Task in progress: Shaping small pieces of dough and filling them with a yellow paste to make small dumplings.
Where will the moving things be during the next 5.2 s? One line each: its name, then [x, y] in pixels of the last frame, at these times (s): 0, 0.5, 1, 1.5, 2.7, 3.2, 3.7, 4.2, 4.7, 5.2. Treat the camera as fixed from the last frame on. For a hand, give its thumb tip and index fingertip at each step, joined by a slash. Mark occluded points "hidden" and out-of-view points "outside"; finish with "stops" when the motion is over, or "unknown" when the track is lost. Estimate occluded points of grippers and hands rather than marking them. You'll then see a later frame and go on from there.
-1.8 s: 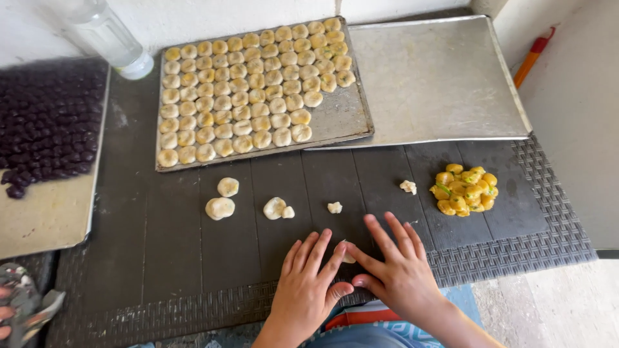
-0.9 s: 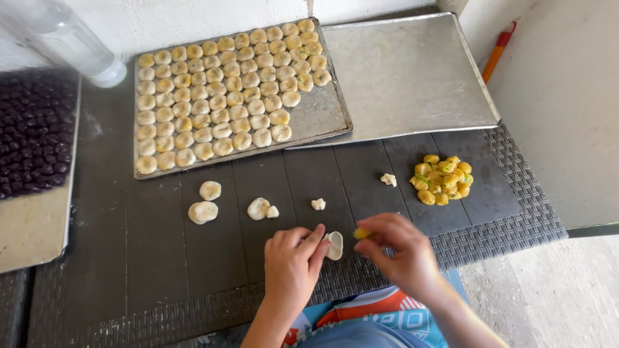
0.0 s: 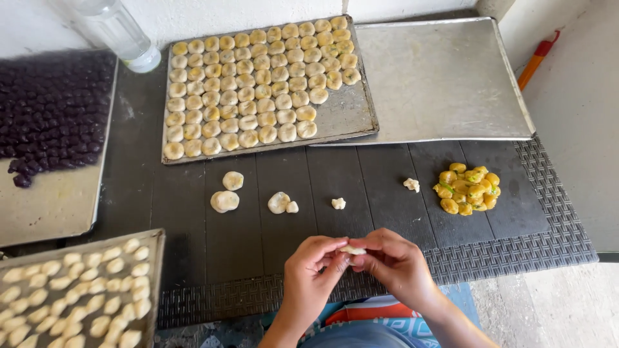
metal tray of small dough lumps: [73, 298] [73, 298] [73, 298] [73, 298] hidden hidden hidden [241, 205] outside [581, 81]
small white dough piece: [352, 250] [354, 243] [347, 243] [351, 250] [338, 169] stops
right hand: [357, 265]/[351, 242] [367, 251]/[347, 241] [357, 250]/[353, 235] [345, 251]/[346, 227] [300, 277]/[297, 260] [346, 288]/[336, 271] [326, 342]/[311, 336] [423, 340]/[368, 291] outside [606, 134]/[617, 109]

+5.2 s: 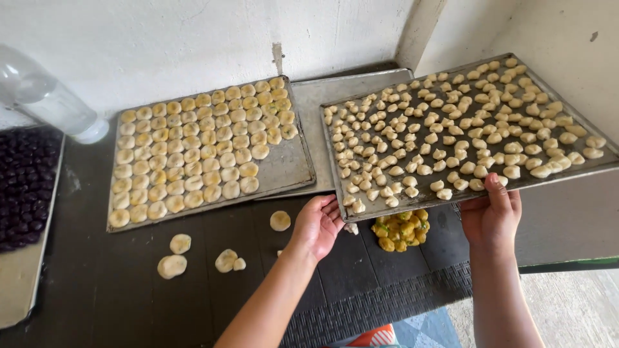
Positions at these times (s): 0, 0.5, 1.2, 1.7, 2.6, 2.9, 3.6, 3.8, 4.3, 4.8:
metal tray of small dough lumps: [459, 135] [426, 130] [409, 134] stops
small white dough piece: [351, 228] [351, 228] [352, 224] [290, 282] [300, 290] [298, 290] [299, 289] [303, 293] [302, 301] [296, 295]
small lump of yellow paste: hidden hidden hidden hidden hidden [393, 208] [300, 287] [305, 291] [301, 294] [296, 298]
left hand: [331, 198]/[336, 194] [318, 205]/[328, 199] [268, 303]/[274, 298] [279, 298]/[282, 272] [302, 325]/[294, 289] [302, 325]/[296, 289] [292, 288]/[293, 290] [302, 302]/[297, 295] [293, 308]/[293, 290] [290, 297]/[287, 290]
right hand: [490, 176]/[500, 151] [466, 161]/[446, 163] [376, 239]/[336, 223] [293, 284]/[291, 279] [390, 209]/[395, 197] [388, 205]/[388, 198] [297, 312]/[296, 295] [309, 294]/[301, 265] [308, 305]/[299, 290] [302, 317]/[292, 287]

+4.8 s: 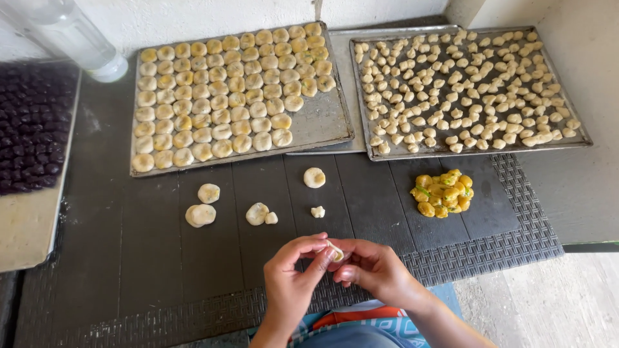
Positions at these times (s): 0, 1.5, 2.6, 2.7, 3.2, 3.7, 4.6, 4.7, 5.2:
small white dough piece: [335, 251] [338, 261] [344, 180] stops
small white dough piece: [271, 217] [277, 224] [332, 254] [332, 254] [332, 255] [330, 255] [336, 265] [336, 265] [334, 250]
small lump of yellow paste: hidden hidden hidden hidden [434, 183] [400, 219] [343, 262] [336, 268] [335, 250]
left hand: [330, 252]/[328, 245] [278, 228]/[277, 223] [338, 294]/[330, 250] [335, 290]/[329, 253] [335, 290]/[325, 251] [342, 298]/[338, 259] [325, 268]/[332, 259] [325, 266]/[326, 254] [339, 262]/[333, 243]
right hand: [340, 274]/[327, 245] [338, 258]/[338, 258] [409, 193]/[401, 175] [444, 189]/[420, 163] [428, 183]/[423, 180] [403, 235]/[391, 214] [337, 270]/[337, 257] [338, 284]/[331, 254] [345, 250]/[331, 249]

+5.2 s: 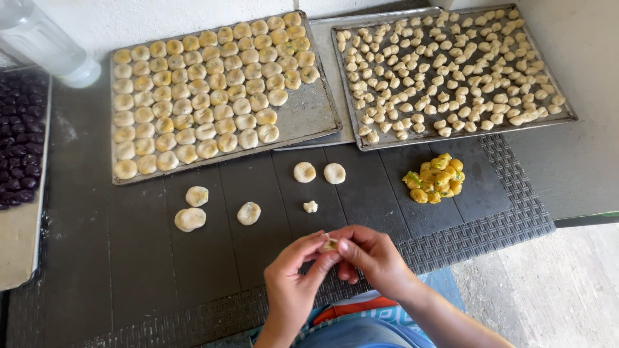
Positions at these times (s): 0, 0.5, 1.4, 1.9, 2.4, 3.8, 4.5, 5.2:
small white dough piece: [329, 245] [324, 244] [331, 252] [275, 186] stops
small white dough piece: [310, 206] [310, 206] [309, 207] [329, 216] [328, 243] stops
small lump of yellow paste: hidden hidden hidden hidden [413, 178] [380, 198] [369, 214] hidden
left hand: [334, 256]/[326, 238] [326, 253]/[319, 242] [321, 255]/[320, 233] [279, 207]/[284, 203] [331, 266]/[324, 233] [323, 265]/[318, 239] [323, 266]/[317, 240] [309, 316]/[306, 219]
right hand: [339, 243]/[326, 243] [334, 247]/[327, 234] [313, 217]/[297, 199] [332, 222]/[327, 211] [335, 264]/[326, 232] [381, 206]/[366, 194] [375, 214]/[357, 206] [297, 338]/[281, 269]

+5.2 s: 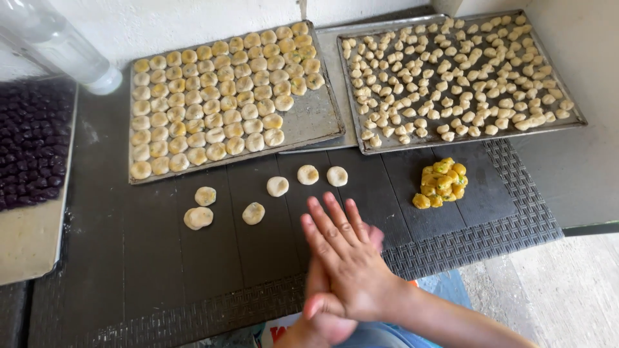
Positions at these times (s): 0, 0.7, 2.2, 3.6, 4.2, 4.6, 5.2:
small white dough piece: [337, 176] [337, 176] [337, 176] [337, 176] [337, 177] [337, 181] [317, 96]
small white dough piece: [326, 240] [326, 242] [328, 243] [330, 240] [336, 242] [336, 238] [285, 100]
left hand: [305, 309]/[305, 216] [303, 234]/[300, 211] [324, 253]/[323, 237] [324, 251]/[315, 228] [333, 242]/[325, 237] [351, 242]/[338, 217] [289, 101]/[280, 84]
right hand: [294, 332]/[279, 264] [340, 245]/[338, 226] [333, 250]/[326, 237] [324, 245]/[326, 217] [340, 182]/[336, 181] [336, 183]/[339, 173] [315, 104]/[314, 85]

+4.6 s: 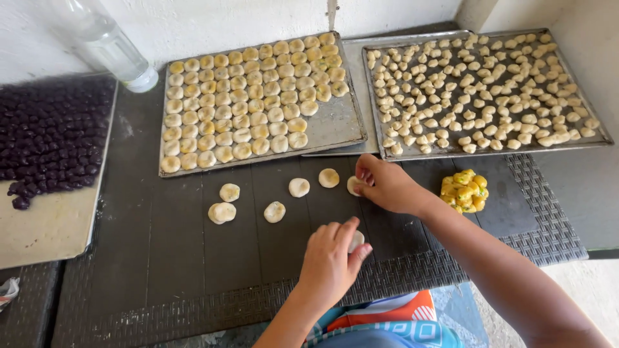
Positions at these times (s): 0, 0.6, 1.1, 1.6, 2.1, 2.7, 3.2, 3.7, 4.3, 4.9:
small white dough piece: [329, 178] [329, 178] [329, 178] [329, 178] [328, 149] [329, 115] [324, 106] [324, 102] [323, 98] [310, 80]
small white dough piece: [357, 186] [340, 95] [321, 90] [315, 81] stops
small white dough piece: [299, 188] [299, 188] [299, 188] [299, 188] [303, 187] [274, 168] [273, 143] [317, 137] stops
small white dough piece: [354, 241] [311, 95] [310, 108] [310, 98] [302, 92] stops
round dimpled dumpling: [275, 212] [275, 212] [275, 212] [275, 212] [275, 212] [275, 212] [280, 217] [336, 134] stops
left hand: [369, 246]/[357, 221] [315, 106]/[307, 91] [318, 127]/[314, 113] [320, 129]/[316, 116] [302, 191]/[306, 184] [278, 168]/[284, 160] [277, 145]/[275, 129] [319, 135]/[317, 125] [316, 145]/[318, 132] [329, 158]/[321, 127]
right hand: [356, 188]/[359, 178] [338, 110]/[339, 93] [327, 114]/[324, 101] [323, 166]/[329, 159] [327, 147]/[323, 144] [332, 116]/[326, 114] [283, 225]/[281, 214] [333, 131]/[333, 127] [341, 126]/[330, 113] [330, 139]/[338, 124]

